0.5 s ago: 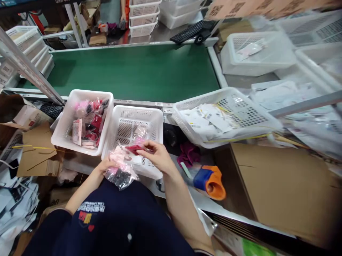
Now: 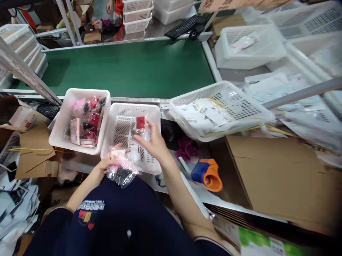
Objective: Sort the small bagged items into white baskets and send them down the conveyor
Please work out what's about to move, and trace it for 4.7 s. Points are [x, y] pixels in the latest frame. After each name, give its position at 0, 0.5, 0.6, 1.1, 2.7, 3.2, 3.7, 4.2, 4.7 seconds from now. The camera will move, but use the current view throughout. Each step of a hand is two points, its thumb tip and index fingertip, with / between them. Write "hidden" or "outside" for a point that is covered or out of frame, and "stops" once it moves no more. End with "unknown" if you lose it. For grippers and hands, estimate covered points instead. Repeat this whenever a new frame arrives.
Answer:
bunch of pink and black bagged items: [122, 167] [127, 171] [129, 171] [127, 168] [125, 161] [109, 132] [97, 107] hidden hidden
small bagged red item: [141, 124] [133, 121] stops
small bagged pink item: hidden hidden hidden hidden [148, 136] [135, 141] [135, 141] [135, 141] hidden
bunch of red and black bagged items: hidden hidden hidden hidden hidden hidden hidden [90, 110] [121, 139]
left hand: [122, 163]/[125, 145] [128, 168]/[131, 159] [129, 170]/[134, 159] [125, 166]/[127, 151] [125, 155]/[119, 156] [104, 129]/[99, 129] [102, 114]/[93, 104] [84, 112]/[84, 110] [123, 142]/[115, 137]
right hand: [133, 136]/[141, 123] [136, 157]/[137, 160] [142, 157]/[143, 160] [141, 158]/[139, 156] [155, 135]/[162, 130] [147, 139]/[159, 127] [147, 146]/[152, 135] [147, 152]/[150, 142] [122, 142]/[127, 130]

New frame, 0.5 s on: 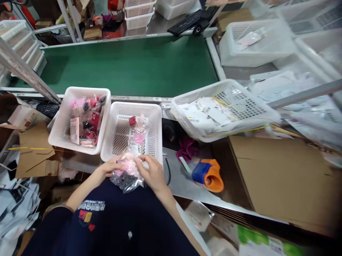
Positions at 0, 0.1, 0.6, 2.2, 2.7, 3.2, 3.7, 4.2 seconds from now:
bunch of pink and black bagged items: [127, 172] [129, 172] [126, 169] [125, 162] [109, 132] [96, 106] hidden hidden
small bagged pink item: hidden hidden hidden [149, 136] [136, 141] [136, 141] [136, 141] hidden
bunch of red and black bagged items: hidden hidden hidden hidden hidden hidden [89, 110] [121, 140]
left hand: [127, 169]/[131, 159] [129, 171]/[134, 160] [125, 167]/[126, 152] [125, 156]/[119, 156] [103, 129]/[98, 129] [102, 113]/[93, 103] [83, 112]/[84, 110] [123, 143]/[114, 138]
right hand: [136, 158]/[137, 161] [143, 158]/[143, 161] [141, 159]/[139, 156] [155, 136]/[163, 130] [147, 139]/[160, 127] [147, 146]/[153, 135] [148, 152]/[150, 142] [122, 143]/[127, 130]

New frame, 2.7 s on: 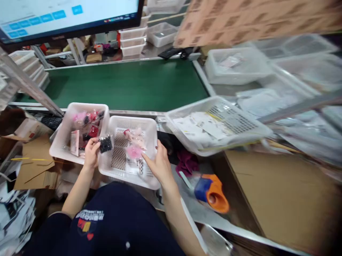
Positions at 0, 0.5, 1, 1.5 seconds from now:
bunch of pink and black bagged items: [106, 144] [96, 120] hidden hidden
bunch of red and black bagged items: hidden hidden [89, 123] [116, 152]
left hand: [100, 141]/[97, 141] [101, 126]/[93, 117] [84, 125]/[84, 123] [118, 155]/[111, 150]
right hand: [141, 152]/[154, 141] [142, 159]/[148, 148] [143, 165]/[147, 155] [116, 154]/[122, 143]

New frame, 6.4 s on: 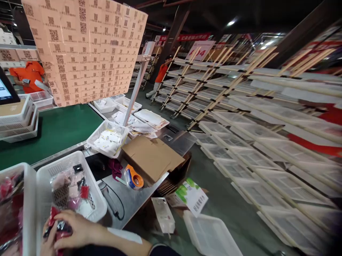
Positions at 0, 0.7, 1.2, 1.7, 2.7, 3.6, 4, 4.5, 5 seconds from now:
bunch of red and black bagged items: [59, 229] [65, 238] outside [64, 250] outside outside [60, 254] stops
right hand: outside/[53, 217] [65, 225]/[63, 222] [63, 252]/[63, 249] [64, 243]/[58, 236] [88, 207]/[85, 205] unknown

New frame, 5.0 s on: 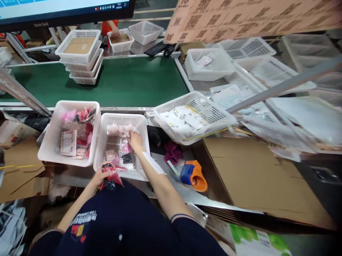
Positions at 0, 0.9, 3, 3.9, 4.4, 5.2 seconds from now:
bunch of red and black bagged items: [111, 177] [107, 175] [106, 168] [111, 161] [112, 165] [131, 143]
left hand: [114, 173]/[112, 168] [110, 170]/[107, 167] [104, 159]/[105, 155] [111, 156]/[111, 146] [117, 169]/[112, 148] [90, 136]/[84, 129]
right hand: [130, 137]/[129, 132] [126, 133]/[129, 129] [117, 143]/[119, 137] [107, 162]/[106, 156] [110, 159]/[109, 160] [126, 147]/[130, 135]

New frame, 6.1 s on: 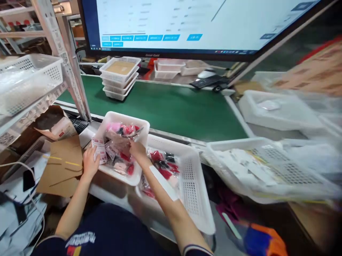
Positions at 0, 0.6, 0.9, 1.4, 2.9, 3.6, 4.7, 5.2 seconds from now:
white perforated basket: [175, 181] [175, 181] [175, 181] [175, 181] [175, 181] [175, 181] [175, 181] [169, 175]
small bagged beige item: hidden hidden hidden [122, 165] [134, 159] hidden hidden hidden
right hand: [131, 146]/[129, 141] [144, 158]/[146, 147] [125, 158]/[125, 155] [166, 159]/[163, 160] [137, 155]/[138, 154] [127, 165]/[125, 166] [122, 147]/[124, 152] [173, 160]/[188, 156]

